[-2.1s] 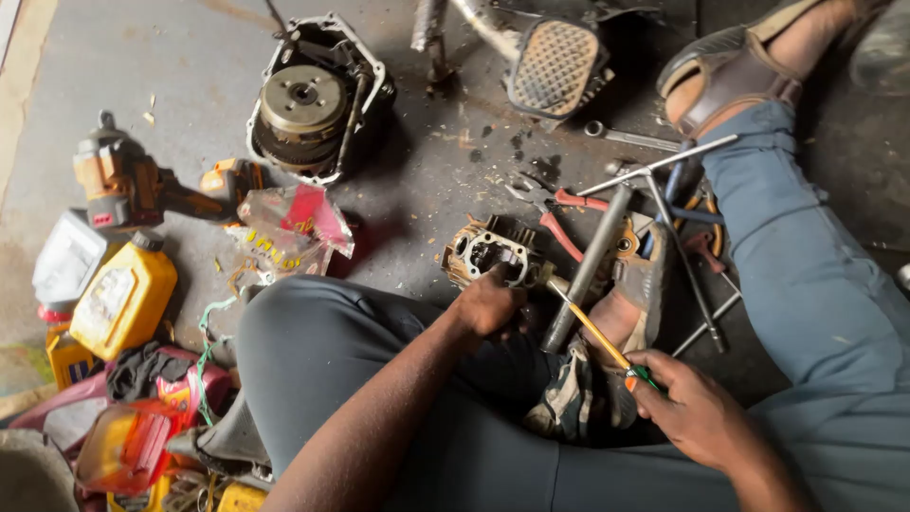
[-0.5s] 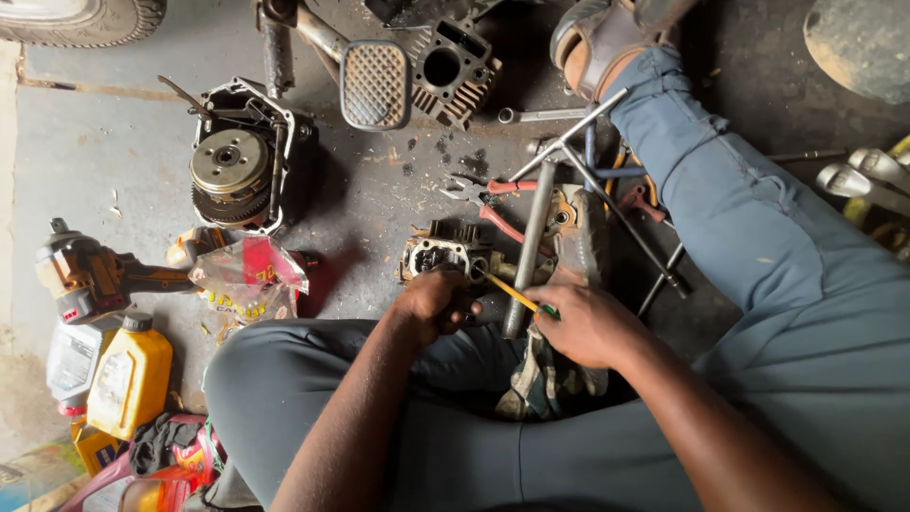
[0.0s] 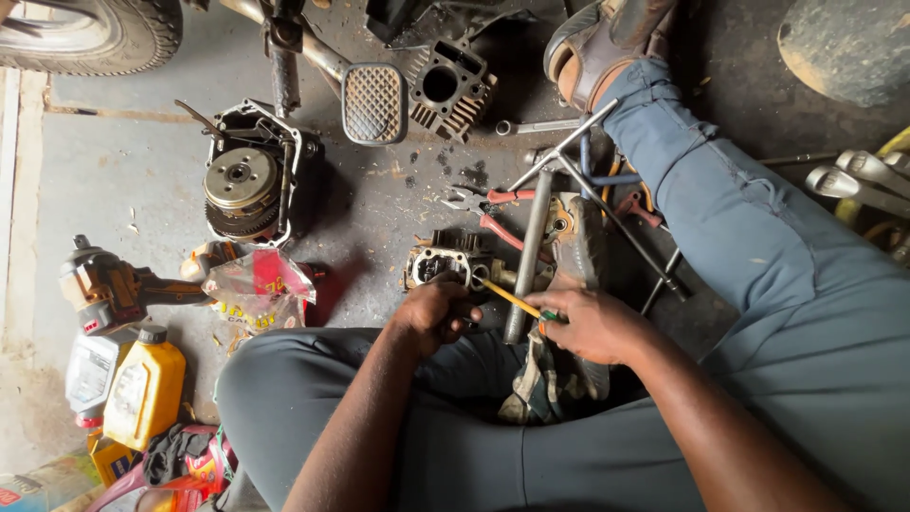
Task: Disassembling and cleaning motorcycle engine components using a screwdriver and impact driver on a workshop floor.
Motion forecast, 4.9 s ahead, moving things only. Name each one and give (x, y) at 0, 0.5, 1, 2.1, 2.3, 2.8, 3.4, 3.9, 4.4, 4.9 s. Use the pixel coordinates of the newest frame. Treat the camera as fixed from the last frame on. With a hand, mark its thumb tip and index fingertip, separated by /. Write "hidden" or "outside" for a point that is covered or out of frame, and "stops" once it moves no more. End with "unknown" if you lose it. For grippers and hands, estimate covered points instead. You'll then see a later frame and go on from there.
yellow screwdriver with green handle: (525, 306) (535, 306) (538, 309) (572, 294) (572, 298) (572, 299) (552, 327) (530, 314) (538, 315) (542, 300)
left hand: (460, 287)/(471, 284) (458, 280)/(477, 280) (462, 278)/(483, 289) (513, 305)/(493, 282) (507, 280)/(502, 291) (517, 279)/(492, 282) (479, 303)/(473, 300) (481, 292)/(500, 296) (474, 287)/(494, 296) (469, 280)/(480, 285)
right hand: (544, 328)/(528, 300) (557, 327)/(545, 304) (558, 332)/(548, 308) (598, 321)/(594, 291) (603, 325)/(596, 298) (600, 326)/(594, 295) (567, 349)/(554, 313) (547, 323)/(538, 305) (556, 337)/(538, 304) (564, 324)/(540, 294)

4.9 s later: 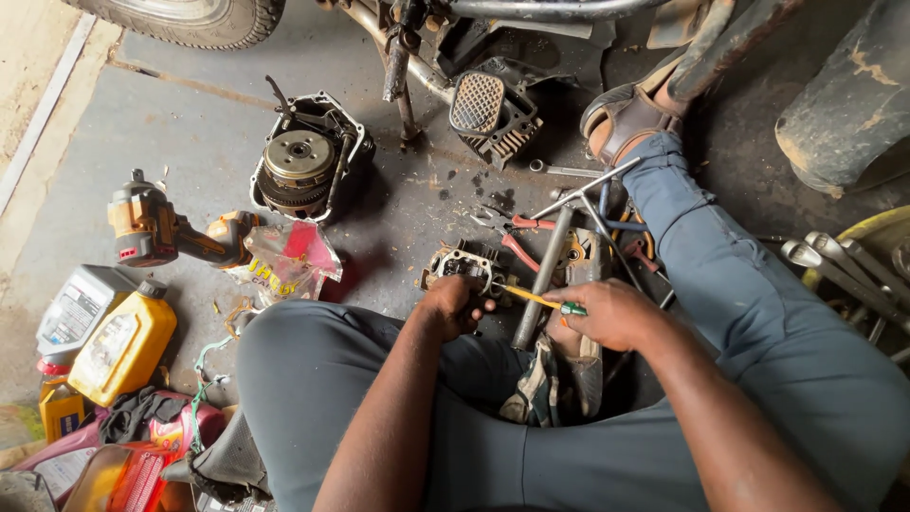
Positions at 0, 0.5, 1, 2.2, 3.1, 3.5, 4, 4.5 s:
yellow screwdriver with green handle: (547, 302) (551, 293) (539, 299) (562, 301) (573, 285) (538, 290) (468, 269) (431, 259)
small dark metal engine part: hidden hidden (408, 270) (463, 274) (396, 246) (365, 233) (356, 233) (353, 229)
left hand: (478, 282)/(486, 288) (471, 281)/(487, 286) (412, 281)/(415, 273) (484, 310)/(475, 274) (290, 245)/(293, 245) (375, 237)/(369, 233) (369, 233)/(366, 235) (364, 227)/(364, 229)
right hand: (564, 324)/(545, 298) (572, 313)/(552, 288) (560, 321)/(548, 296) (593, 321)/(573, 294) (605, 307)/(586, 281) (560, 312)/(544, 279) (508, 290)/(493, 275) (455, 270)/(461, 272)

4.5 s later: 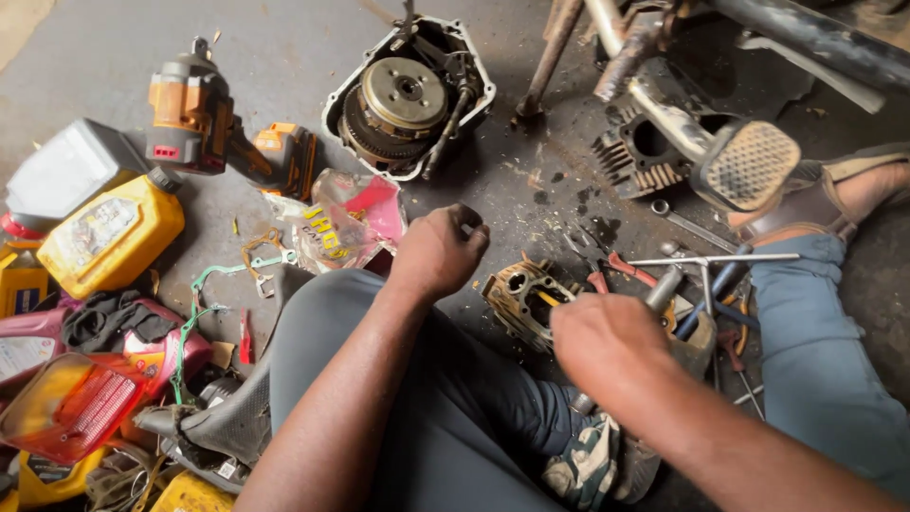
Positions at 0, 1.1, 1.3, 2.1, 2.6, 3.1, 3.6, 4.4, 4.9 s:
yellow screwdriver with green handle: (550, 300) (632, 361) (641, 368) (607, 376) (604, 382) (594, 368) (593, 370) (589, 359) (590, 357)
finned metal cylinder head: (530, 302) (530, 302) (530, 302) (531, 299) (535, 297) (541, 285) (546, 284) (545, 271) (544, 273)
small dark metal engine part: (465, 225) (464, 226) (483, 240) hidden hidden hidden hidden hidden hidden
left hand: (484, 231)/(474, 228) (483, 233)/(473, 231) (499, 249)/(484, 237) (592, 389)/(578, 337) (591, 385)/(572, 341) (560, 319)/(507, 273) (547, 308)/(516, 266) (550, 296)/(515, 267) (562, 300)/(512, 266)
right hand: (583, 330)/(582, 331) (663, 404)/(657, 373) (670, 413)/(672, 394) (627, 453)/(624, 396) (620, 456)/(619, 400) (607, 446)/(607, 390) (604, 445)/(607, 392) (594, 424)/(598, 376) (604, 422)/(599, 371)

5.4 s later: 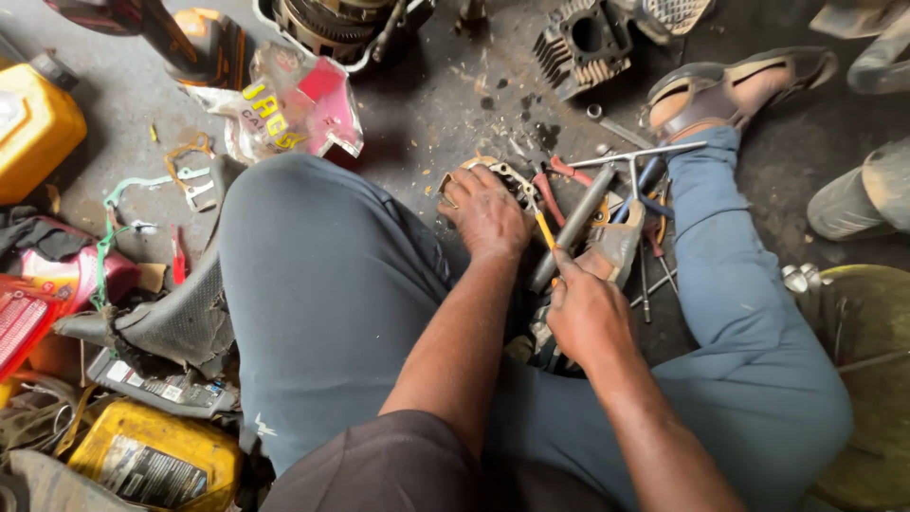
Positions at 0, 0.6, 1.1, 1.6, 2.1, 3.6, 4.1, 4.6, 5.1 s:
yellow screwdriver with green handle: (547, 235) (548, 241) (547, 242) (536, 211) (549, 247) (547, 237) (551, 230) (550, 237) (558, 250)
right hand: (560, 285)/(555, 248) (552, 292)/(553, 258) (562, 290)/(556, 255) (540, 260)/(539, 228) (559, 294)/(559, 257) (549, 279)/(556, 247) (553, 275)/(559, 239) (556, 285)/(559, 247) (561, 287)/(566, 252)

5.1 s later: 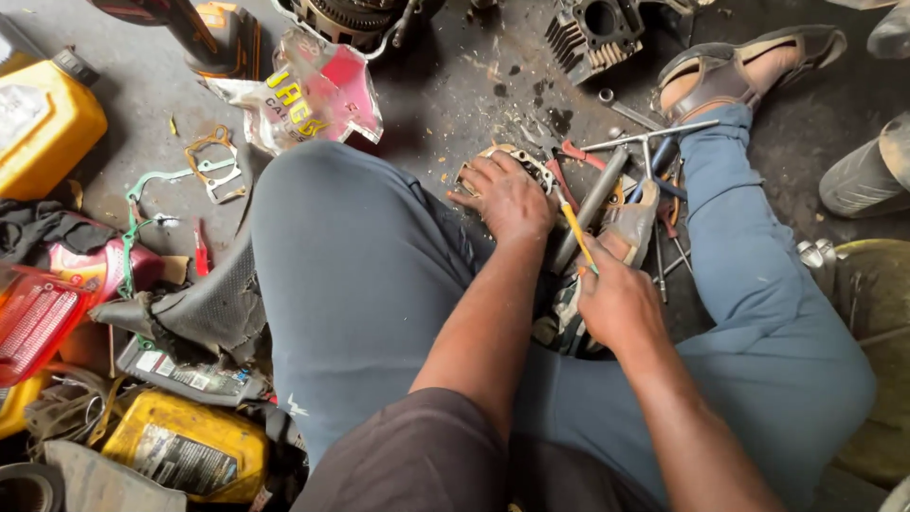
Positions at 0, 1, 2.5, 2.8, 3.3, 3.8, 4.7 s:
yellow screwdriver with green handle: (577, 232) (571, 217) (573, 216) (573, 209) (564, 202) stops
left hand: (538, 188)/(488, 160) (525, 171)/(493, 149) (544, 175)/(492, 151) (540, 177)/(492, 148) (519, 170)/(490, 146) (531, 171)/(491, 149) (530, 163)/(489, 142)
right hand: (582, 268)/(585, 234) (587, 264)/(583, 225) (595, 267)/(584, 230) (593, 257)/(584, 224) (580, 251)/(572, 215) stops

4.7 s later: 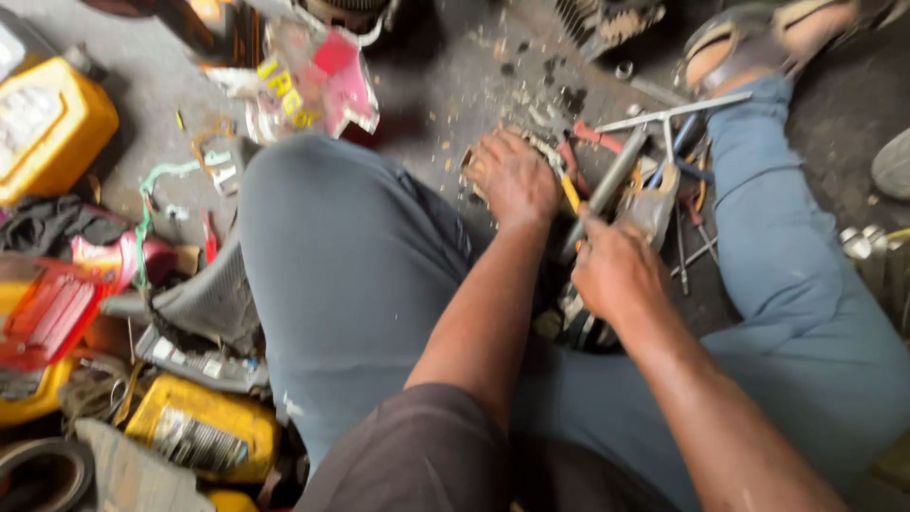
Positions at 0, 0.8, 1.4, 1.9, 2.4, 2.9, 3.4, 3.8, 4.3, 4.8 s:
yellow screwdriver with green handle: (573, 195) (590, 217) (582, 212) (584, 213) (584, 207) (585, 204) (583, 205) (574, 195) (577, 222) (569, 221)
finned metal cylinder head: (512, 166) (533, 159) (528, 154) stops
left hand: (539, 149)/(496, 127) (575, 202)/(540, 121) (549, 165)/(532, 120) (550, 161)/(532, 121) (549, 158)/(532, 121) (547, 158)/(532, 120) (550, 158)/(535, 120) (567, 161)/(540, 126) (578, 202)/(520, 122) (574, 202)/(518, 124)
right hand: (584, 248)/(584, 206) (601, 279)/(597, 231) (593, 270)/(591, 227) (594, 273)/(590, 225) (598, 266)/(589, 225) (597, 264)/(590, 223) (592, 265)/(587, 222) (577, 244)/(573, 223) (585, 286)/(587, 238) (573, 277)/(576, 235)

